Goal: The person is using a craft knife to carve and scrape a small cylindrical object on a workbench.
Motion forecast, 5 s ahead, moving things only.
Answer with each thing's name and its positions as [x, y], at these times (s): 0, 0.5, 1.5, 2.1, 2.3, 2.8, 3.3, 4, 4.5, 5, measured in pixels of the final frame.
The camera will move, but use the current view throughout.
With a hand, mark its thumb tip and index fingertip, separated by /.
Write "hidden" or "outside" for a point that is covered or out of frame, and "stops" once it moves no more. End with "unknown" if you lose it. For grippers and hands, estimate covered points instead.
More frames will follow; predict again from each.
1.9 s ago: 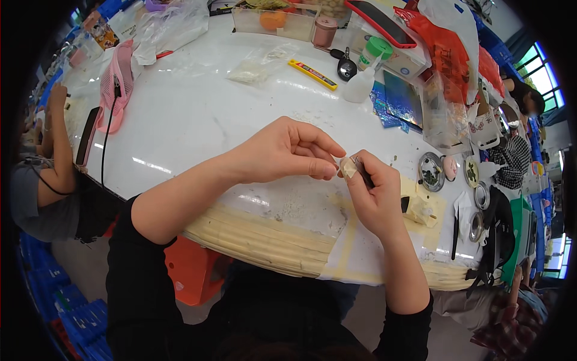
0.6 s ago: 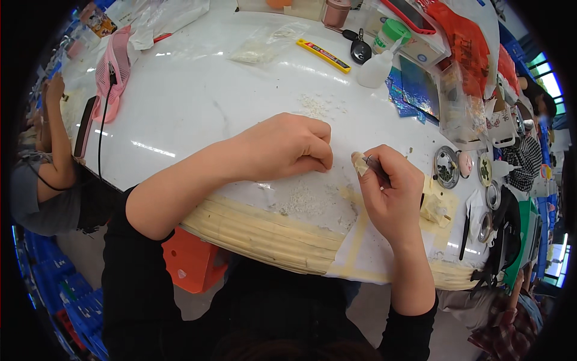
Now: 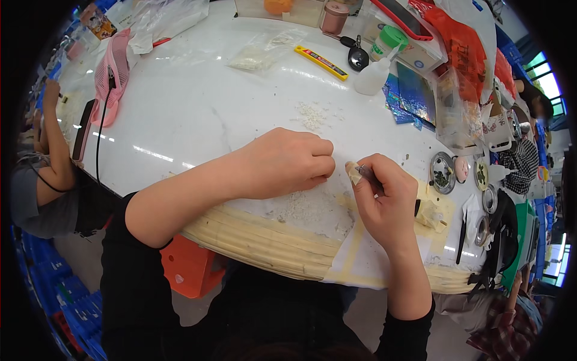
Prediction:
craft knife: [371, 178] [380, 190] [378, 172] [362, 174] [361, 174] [360, 177] [362, 176] [368, 172] [380, 186] [377, 189]
left hand: [321, 177]/[326, 173] [339, 158]/[340, 169] [332, 163]/[339, 157] [331, 170]/[345, 162] stops
right hand: [355, 178]/[359, 174] [362, 185]/[355, 166] [354, 181]/[359, 160] [342, 177]/[363, 181] [343, 178]/[362, 181] [347, 181]/[359, 185] [342, 180]/[362, 182] [352, 179]/[361, 179] [365, 184]/[350, 160] [363, 181]/[358, 163]

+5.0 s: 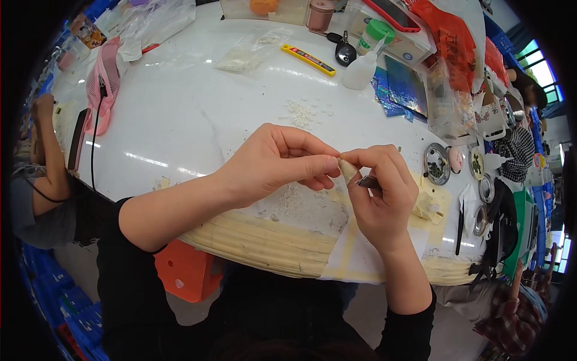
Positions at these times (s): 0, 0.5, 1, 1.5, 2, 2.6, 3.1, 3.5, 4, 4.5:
craft knife: [370, 182] [370, 182] [356, 165] [353, 166] [351, 170] [361, 163] [347, 155] [361, 160] [357, 160] [366, 158]
tiny white cylindrical piece: [339, 159] [337, 160] [337, 163] [337, 164] [337, 165] [303, 106] hidden hidden hidden hidden
left hand: [329, 158]/[337, 162] [326, 164]/[333, 162] [322, 163]/[332, 158] [323, 165]/[334, 160] [321, 165]/[330, 162] [302, 108]/[295, 113] outside unknown
right hand: [356, 175]/[349, 158] [349, 177]/[344, 157] [338, 171]/[360, 170] [339, 172]/[358, 173] [340, 176]/[356, 178] [339, 165]/[364, 176] [331, 159]/[353, 169] [340, 162]/[363, 174] stops

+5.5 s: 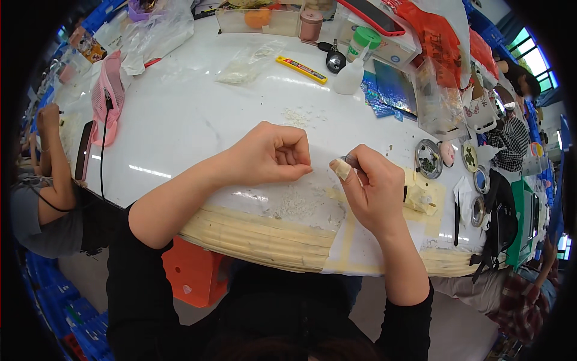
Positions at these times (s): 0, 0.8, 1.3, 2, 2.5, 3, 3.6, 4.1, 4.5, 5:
craft knife: [352, 162] [351, 171] [357, 175] [368, 176] [365, 181] [338, 178] [343, 178] [357, 154] [352, 171] [344, 167]
tiny white cylindrical piece: hidden hidden hidden hidden hidden hidden hidden [336, 148] [325, 165] [320, 161]
left hand: [306, 173]/[300, 169] [305, 160]/[305, 154] [305, 149]/[313, 143] [299, 157]/[318, 150] [306, 164]/[322, 157] [302, 147]/[307, 148] [307, 161]/[317, 157] [327, 144]/[333, 144] [316, 167]/[320, 164] [307, 165]/[312, 158]
right hand: [335, 167]/[353, 171] [320, 176]/[348, 168] [333, 176]/[351, 161] [342, 175]/[360, 161] [349, 179]/[355, 164] [319, 190]/[331, 168] [324, 186]/[330, 168] [348, 163]/[342, 147] [338, 176]/[333, 161] [329, 175]/[349, 169]

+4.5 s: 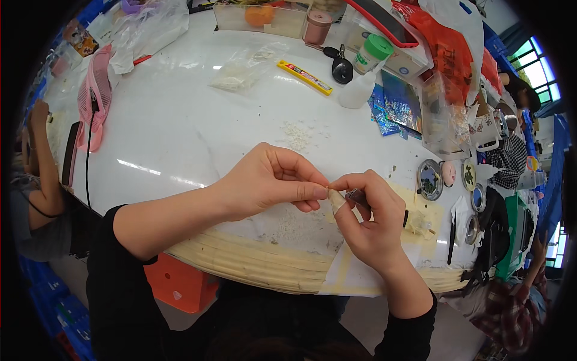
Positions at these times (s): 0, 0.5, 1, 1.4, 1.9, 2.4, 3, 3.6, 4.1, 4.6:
craft knife: [357, 197] [347, 189] [340, 193] [339, 194] [342, 192] [339, 192] [335, 194] [337, 193] [337, 212] [350, 202]
tiny white cylindrical piece: [328, 189] [323, 184] [323, 190] [322, 190] [323, 189] [320, 189] [317, 192] [318, 189] [315, 186] [316, 180]
left hand: [319, 192]/[323, 187] [309, 187]/[314, 180] [309, 191]/[316, 187] [309, 191]/[316, 187] [315, 189]/[316, 191] [308, 190]/[314, 186] [303, 191]/[310, 188] [313, 193]/[312, 192] [313, 184]/[311, 192] [311, 177]/[308, 184]
right hand: [341, 201]/[337, 186] [331, 197]/[353, 192] [331, 200]/[351, 198] [341, 198]/[351, 197] [329, 198]/[348, 198] [330, 196]/[346, 195] [328, 199]/[343, 197] [335, 199]/[349, 198] [334, 213]/[328, 191] [335, 203]/[342, 190]

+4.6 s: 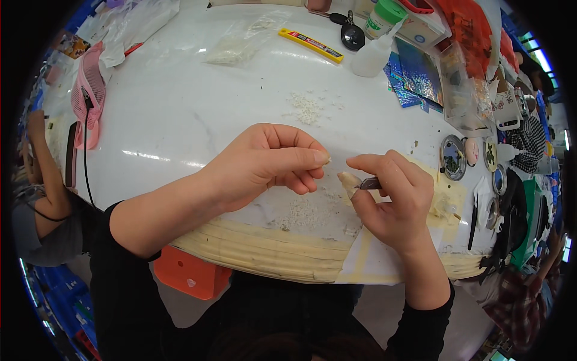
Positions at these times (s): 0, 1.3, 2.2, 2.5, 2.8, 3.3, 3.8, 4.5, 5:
craft knife: [369, 184] [352, 174] [375, 217] [369, 208] [374, 191] [369, 183] [357, 169] [355, 172] [353, 180]
tiny white cylindrical piece: [329, 159] [333, 172] [337, 182] [336, 173] [338, 167] [334, 162] [338, 169] [338, 172] [338, 179]
left hand: [323, 155]/[320, 163] [319, 173]/[322, 170] [322, 173]/[325, 183] [329, 164]/[328, 176] [328, 164]/[324, 178] [322, 173]/[328, 167] [315, 171]/[334, 162] [317, 174]/[334, 165] [313, 177]/[334, 172]
right hand: [351, 185]/[359, 170] [343, 182]/[356, 179] [349, 192]/[342, 172] [349, 187]/[337, 166] [348, 184]/[341, 167] [345, 180]/[347, 164] [345, 176]/[362, 173] [343, 176]/[362, 178] [352, 184]/[362, 183]

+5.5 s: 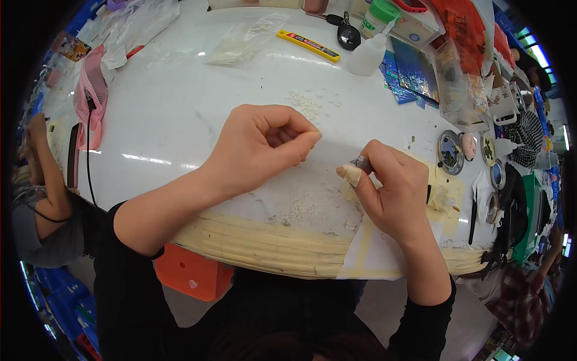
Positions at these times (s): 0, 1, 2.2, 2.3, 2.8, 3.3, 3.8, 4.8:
craft knife: [363, 164] [368, 155] [379, 186] [379, 183] [360, 161] [351, 165] stops
left hand: [311, 143]/[311, 143] [315, 180]/[319, 174] [326, 164]/[330, 167] [327, 161]/[333, 163] [318, 164]/[327, 158] [314, 168]/[330, 161] stops
right hand: [339, 170]/[369, 170] [351, 160]/[371, 165] [357, 180]/[343, 164] [358, 178]/[344, 161] [335, 173]/[351, 163] [331, 174]/[351, 174] [332, 174]/[350, 175] [336, 177]/[349, 178]

